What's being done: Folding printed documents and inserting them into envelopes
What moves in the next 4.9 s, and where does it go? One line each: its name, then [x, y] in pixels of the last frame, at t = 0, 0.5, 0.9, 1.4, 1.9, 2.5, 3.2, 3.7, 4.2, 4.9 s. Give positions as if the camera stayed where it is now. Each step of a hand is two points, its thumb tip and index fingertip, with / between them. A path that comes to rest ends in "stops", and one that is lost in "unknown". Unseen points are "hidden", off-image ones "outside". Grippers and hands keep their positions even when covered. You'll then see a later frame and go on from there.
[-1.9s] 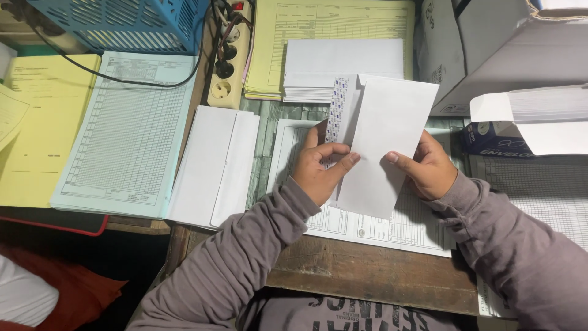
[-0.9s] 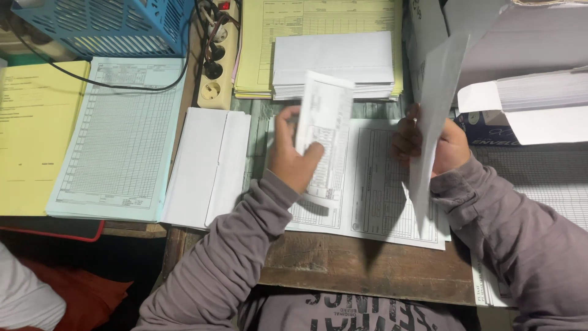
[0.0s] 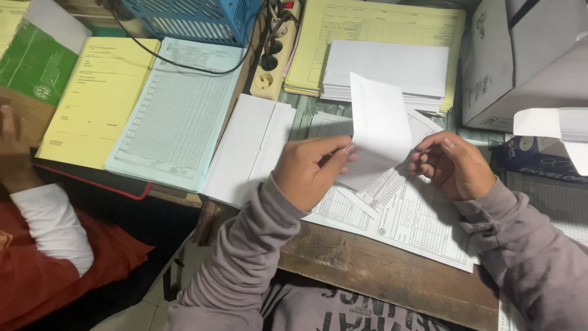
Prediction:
white envelope: [379, 127] [238, 103] [246, 105] [255, 135] [248, 151] stops
creased printed grid form: [390, 179] [390, 179] [390, 179] [390, 179] [404, 168] [421, 159] [415, 138] [437, 166] [426, 151] [382, 179]
left hand: [349, 151]/[355, 145] [239, 148]/[240, 139] [251, 156]/[252, 141] [272, 162]/[263, 144] [382, 193]/[369, 156] [384, 167]/[383, 144] [374, 142]/[375, 140] [400, 165]/[398, 171] [379, 153]/[376, 147] [319, 157]/[326, 124]
right hand: [442, 140]/[421, 150] [447, 134]/[420, 147] [445, 136]/[419, 147] [438, 142]/[415, 150] [439, 147]/[418, 150] [461, 131]/[449, 136] [430, 157]/[425, 128] [440, 171]/[424, 157] [473, 163]/[453, 122] [459, 193]/[499, 131]

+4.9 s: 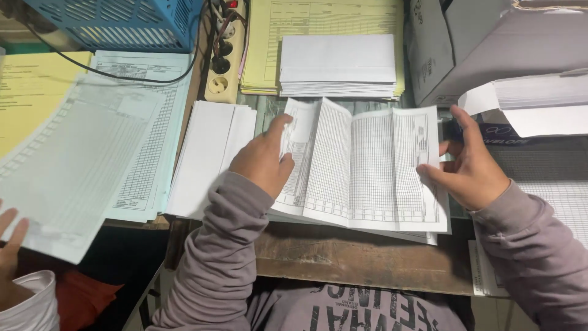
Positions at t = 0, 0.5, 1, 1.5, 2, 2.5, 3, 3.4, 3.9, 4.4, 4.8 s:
left hand: [287, 155]/[289, 120] [271, 164]/[290, 151] [330, 163]/[298, 141] [352, 191]/[362, 148] [352, 200]/[323, 141] [380, 200]/[343, 132] [365, 196]/[344, 131] [355, 177]/[321, 122] [354, 154]/[324, 114] stops
right hand: [425, 170]/[451, 107] [426, 183]/[409, 155] [398, 182]/[417, 163] [373, 197]/[374, 148] [385, 203]/[404, 146] [397, 174]/[416, 126] [356, 173]/[377, 126] [369, 160]/[388, 118] [366, 147]/[389, 119] stops

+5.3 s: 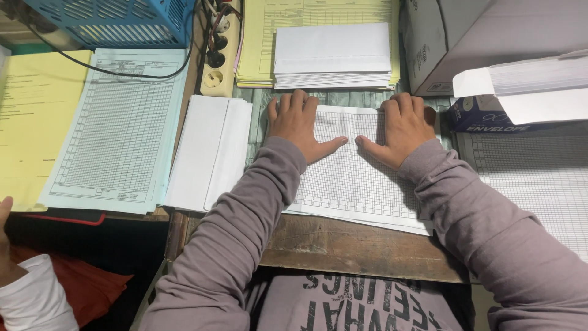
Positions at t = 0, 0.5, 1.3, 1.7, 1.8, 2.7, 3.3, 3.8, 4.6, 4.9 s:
creased printed grid form: [350, 163] [351, 165] [348, 112] [372, 81] [370, 73] [365, 65] [361, 118] [350, 160] stops
stack of printed forms: hidden [367, 230] [348, 114] [371, 82] [370, 75] [365, 68] [361, 120] [350, 162] stops
left hand: [344, 140]/[316, 109] [319, 132]/[316, 106] [273, 114]/[251, 90] [280, 106]/[249, 82] [283, 103]/[271, 94] [284, 102]/[278, 95] [271, 105]/[274, 81] [281, 146]/[269, 114] stops
right hand: [359, 140]/[384, 113] [366, 142]/[386, 114] [423, 132]/[435, 103] [440, 117]/[472, 92] [443, 116]/[480, 77] [438, 114]/[465, 76] [456, 114]/[482, 84] [420, 156]/[404, 120] [386, 152]/[386, 120] [366, 173]/[370, 138]

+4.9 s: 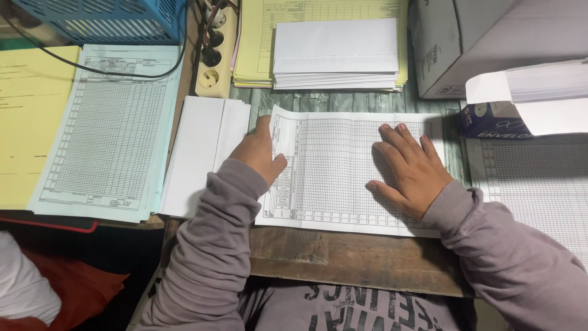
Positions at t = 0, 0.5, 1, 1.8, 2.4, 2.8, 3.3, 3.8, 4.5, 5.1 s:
left hand: [281, 156]/[268, 122] [277, 158]/[263, 125] [384, 201]/[381, 146] [267, 141]/[217, 105] [237, 166]/[205, 121] [279, 183]/[252, 131] [391, 222]/[373, 153] [354, 226]/[300, 159] [373, 213]/[333, 141] [376, 214]/[361, 145]
right hand: [371, 184]/[375, 146] [364, 192]/[372, 136] stops

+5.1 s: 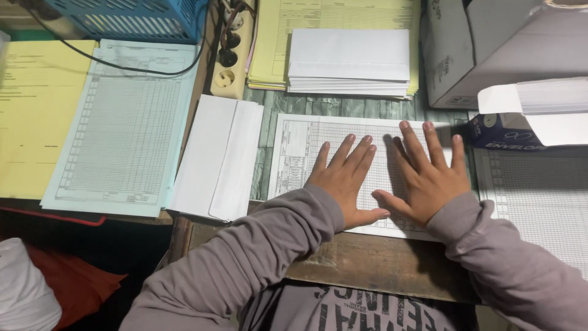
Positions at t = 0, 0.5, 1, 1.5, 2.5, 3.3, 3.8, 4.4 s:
white envelope: [349, 55] [349, 55] [351, 61] [345, 135] [366, 132] [370, 125] [394, 115] [369, 135]
folded printed table form: hidden hidden hidden hidden hidden [338, 114] [303, 99] [334, 86]
left hand: [387, 216]/[373, 148] [385, 216]/[369, 156] [379, 180]/[360, 136] [338, 136]/[334, 124] [335, 130]/[339, 111] [314, 108]/[316, 110] [281, 113]/[269, 101] [326, 119]/[337, 119]
right hand: [377, 195]/[390, 141] [379, 95]/[373, 56] [382, 100]/[382, 90] [386, 155]/[393, 119] [385, 143]/[375, 129] [391, 133]/[379, 123] [415, 125]/[398, 106] [389, 132]/[385, 126]

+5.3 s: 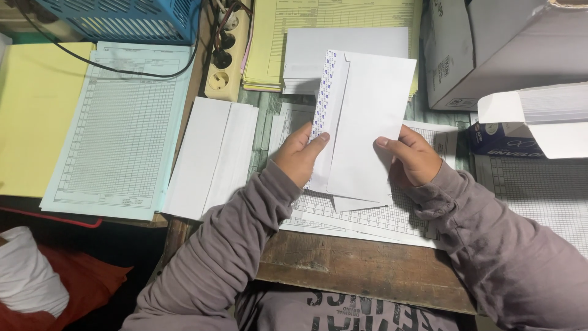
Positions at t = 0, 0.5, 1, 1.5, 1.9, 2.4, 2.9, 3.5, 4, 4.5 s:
white envelope: [366, 127] [363, 126] [376, 115] [361, 128] [356, 138] [347, 145] [302, 117] [157, 168] [212, 163] [213, 156]
folded printed table form: [354, 202] [354, 202] [354, 202] [354, 202] [354, 202] [355, 189] [356, 176] [344, 161] stops
left hand: [323, 131]/[334, 126] [325, 143]/[311, 109] [334, 149]/[323, 127] [335, 141]/[330, 126] [344, 143]/[319, 109] [335, 140]/[302, 103] [259, 142]/[286, 121] [142, 177]/[144, 166] [226, 190]/[234, 177] [249, 184]/[245, 169]
right hand: [378, 139]/[368, 132] [384, 130]/[373, 127] [398, 129]/[385, 131] [398, 134]/[363, 131] [374, 158]/[360, 137] [373, 160]/[361, 138] [379, 153]/[355, 134] [381, 159]/[357, 141] [379, 159]/[352, 141] [377, 157]/[355, 138]

